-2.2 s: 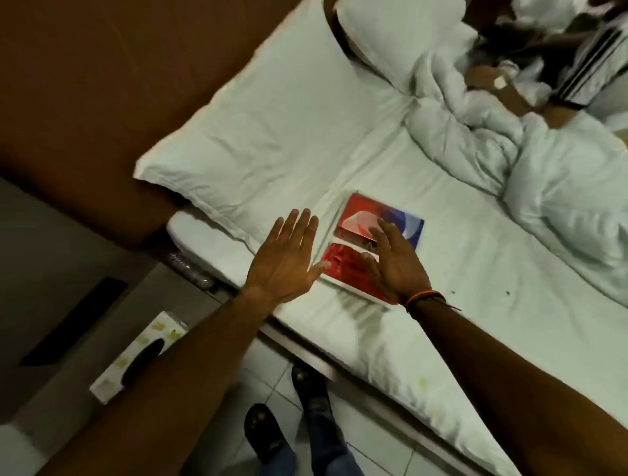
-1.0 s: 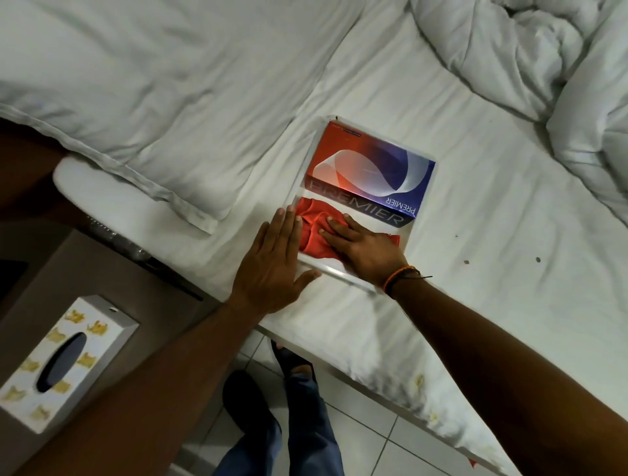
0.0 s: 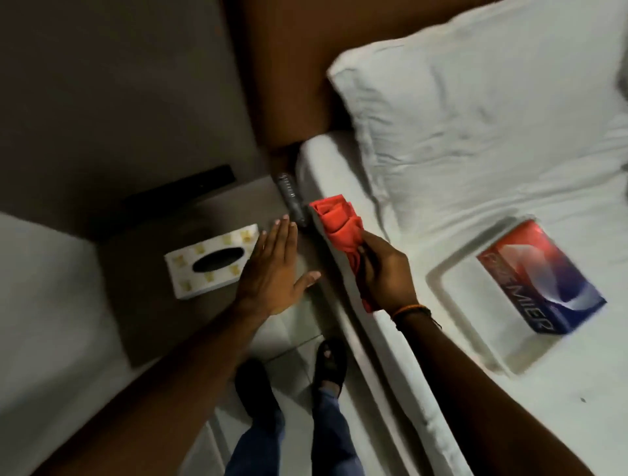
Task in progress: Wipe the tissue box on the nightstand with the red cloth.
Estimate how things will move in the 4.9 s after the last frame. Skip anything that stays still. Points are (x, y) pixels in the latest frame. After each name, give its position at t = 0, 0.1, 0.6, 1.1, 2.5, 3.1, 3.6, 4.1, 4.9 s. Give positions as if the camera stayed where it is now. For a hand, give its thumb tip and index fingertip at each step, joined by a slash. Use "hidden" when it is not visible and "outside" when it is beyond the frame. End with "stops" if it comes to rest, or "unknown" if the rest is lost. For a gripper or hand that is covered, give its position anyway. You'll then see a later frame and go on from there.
red cloth: (347, 238) (305, 234) (240, 238) (235, 242) (212, 245) (244, 231) (213, 244) (240, 230) (238, 231)
left hand: (317, 270)/(288, 227) (270, 272)/(241, 234) (194, 281)/(160, 256) (205, 295)/(166, 258) (206, 292)/(165, 252) stops
right hand: (363, 248)/(357, 230) (317, 245)/(312, 228) (246, 247)/(246, 231) (232, 258)/(243, 232) (205, 269)/(207, 245) (245, 254)/(245, 229) (210, 270)/(211, 245) (241, 258)/(240, 232) (237, 259)/(237, 235)

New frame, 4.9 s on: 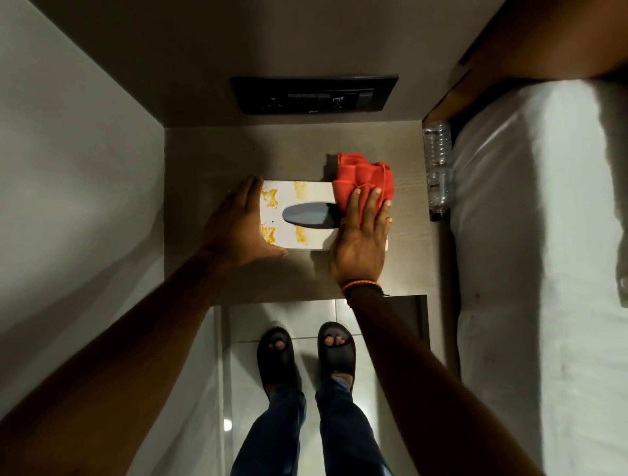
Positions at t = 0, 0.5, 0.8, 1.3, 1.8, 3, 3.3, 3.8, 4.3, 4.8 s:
red cloth: (363, 186) (320, 211) (323, 217) (322, 201) (285, 206) (312, 201) (273, 200) (315, 196) (274, 197) (320, 192)
left hand: (289, 253)/(259, 178) (291, 252)/(255, 180) (297, 252)/(261, 176) (343, 224)/(334, 184) (293, 222)/(289, 182) (324, 228)/(324, 187) (281, 225)/(278, 197) (332, 227)/(328, 184) (285, 224)/(281, 185) (345, 222)/(332, 182)
right hand: (349, 226)/(362, 192) (331, 218)/(348, 190) (362, 213)/(373, 185) stops

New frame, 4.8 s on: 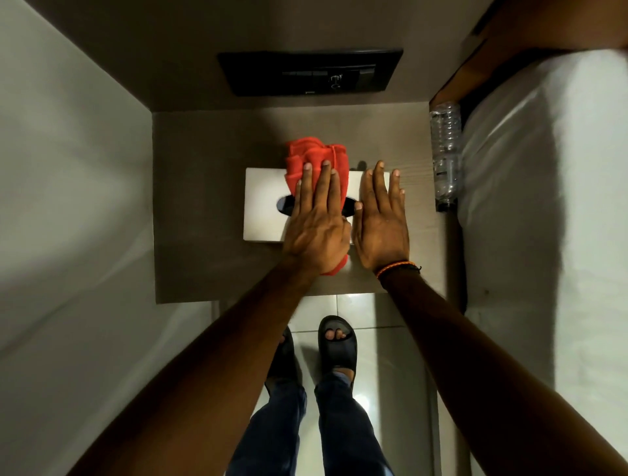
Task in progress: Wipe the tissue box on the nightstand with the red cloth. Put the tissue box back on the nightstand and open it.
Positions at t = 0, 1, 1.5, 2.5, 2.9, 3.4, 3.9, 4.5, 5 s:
red cloth: (317, 181) (320, 182) (390, 183) outside outside outside outside outside hidden
left hand: (344, 213)/(330, 170) (280, 220)/(266, 179) (281, 223)/(269, 179) outside outside outside outside (480, 306)/(452, 232) (264, 234)/(231, 211)
right hand: (361, 203)/(373, 173) (319, 228)/(314, 185) (378, 245)/(390, 194) outside outside outside outside (573, 354)/(563, 301) (392, 226)/(403, 220)

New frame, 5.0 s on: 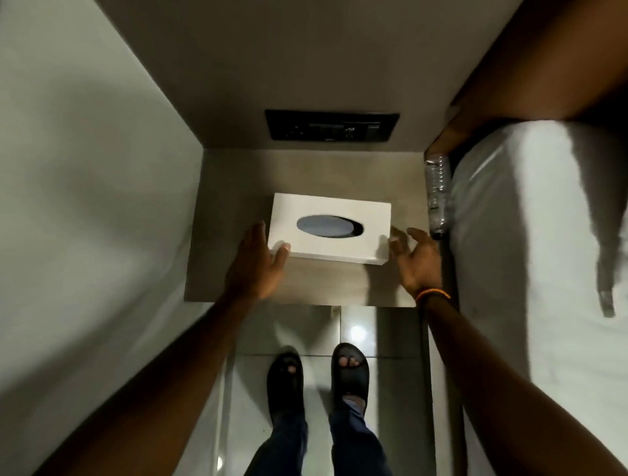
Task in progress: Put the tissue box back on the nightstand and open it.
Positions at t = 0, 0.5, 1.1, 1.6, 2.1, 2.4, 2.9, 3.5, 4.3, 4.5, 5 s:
white plastic tissue box cover: (330, 228) (330, 227) (330, 227) (329, 227) (331, 229) (330, 227) (330, 223) (331, 240) (324, 181) (324, 182) (323, 187)
left hand: (286, 243)/(260, 224) (276, 226)/(275, 232) (278, 213)/(274, 228) (278, 219)/(267, 225) (278, 213)/(263, 224) (278, 212)/(262, 223) (277, 207)/(263, 221) (273, 225)/(259, 238) (271, 188)/(266, 186) (271, 187)/(268, 188) (273, 191)/(270, 195)
right hand: (391, 243)/(401, 240) (384, 236)/(381, 238) (380, 229)/(380, 237) (379, 230)/(380, 231) (376, 230)/(382, 241) (379, 230)/(380, 240) (381, 227)/(381, 229) (381, 234)/(381, 243) (374, 175)/(376, 185) (373, 179)/(372, 185) (370, 186)/(375, 192)

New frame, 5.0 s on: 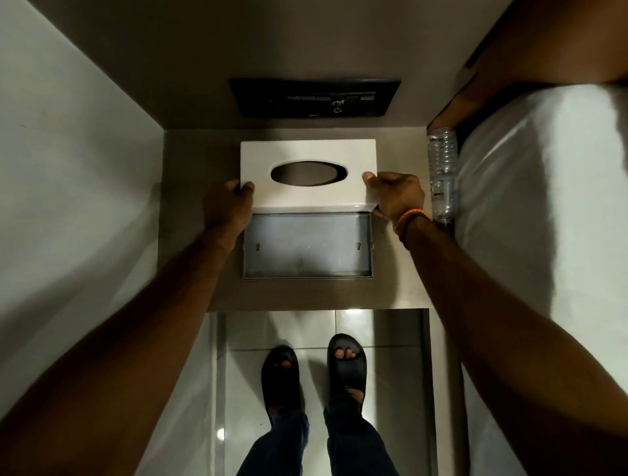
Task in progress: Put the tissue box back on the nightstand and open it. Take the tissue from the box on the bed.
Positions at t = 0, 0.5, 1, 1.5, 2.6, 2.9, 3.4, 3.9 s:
left hand: (249, 182)/(247, 187) (275, 181)/(256, 170) (597, 288)/(577, 253) outside outside outside outside outside
right hand: (364, 172)/(370, 178) (400, 191)/(412, 191) outside outside outside outside outside outside

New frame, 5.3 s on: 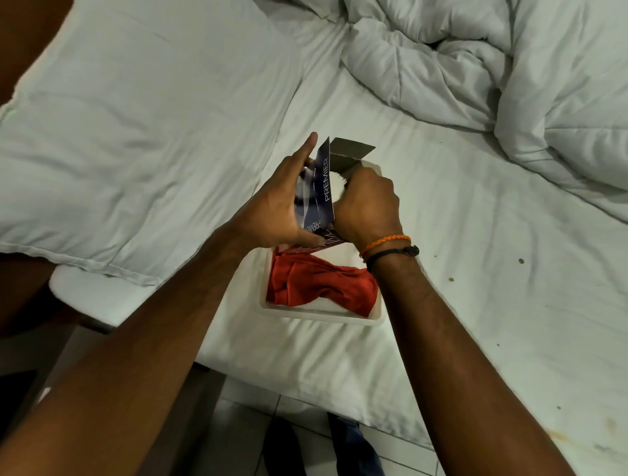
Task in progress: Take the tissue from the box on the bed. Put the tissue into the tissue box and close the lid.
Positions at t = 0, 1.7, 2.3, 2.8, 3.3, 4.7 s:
red and blue Premier tissue carton: (314, 198) hidden (353, 206) (353, 206) hidden hidden
stack of white tissues: (337, 186) (412, 144) (222, 212) (51, 430) outside outside
right hand: (329, 192)/(341, 168) (459, 130)/(451, 131) (262, 193)/(244, 197) (76, 397)/(77, 392) (103, 456)/(107, 451) (119, 444)/(104, 432)

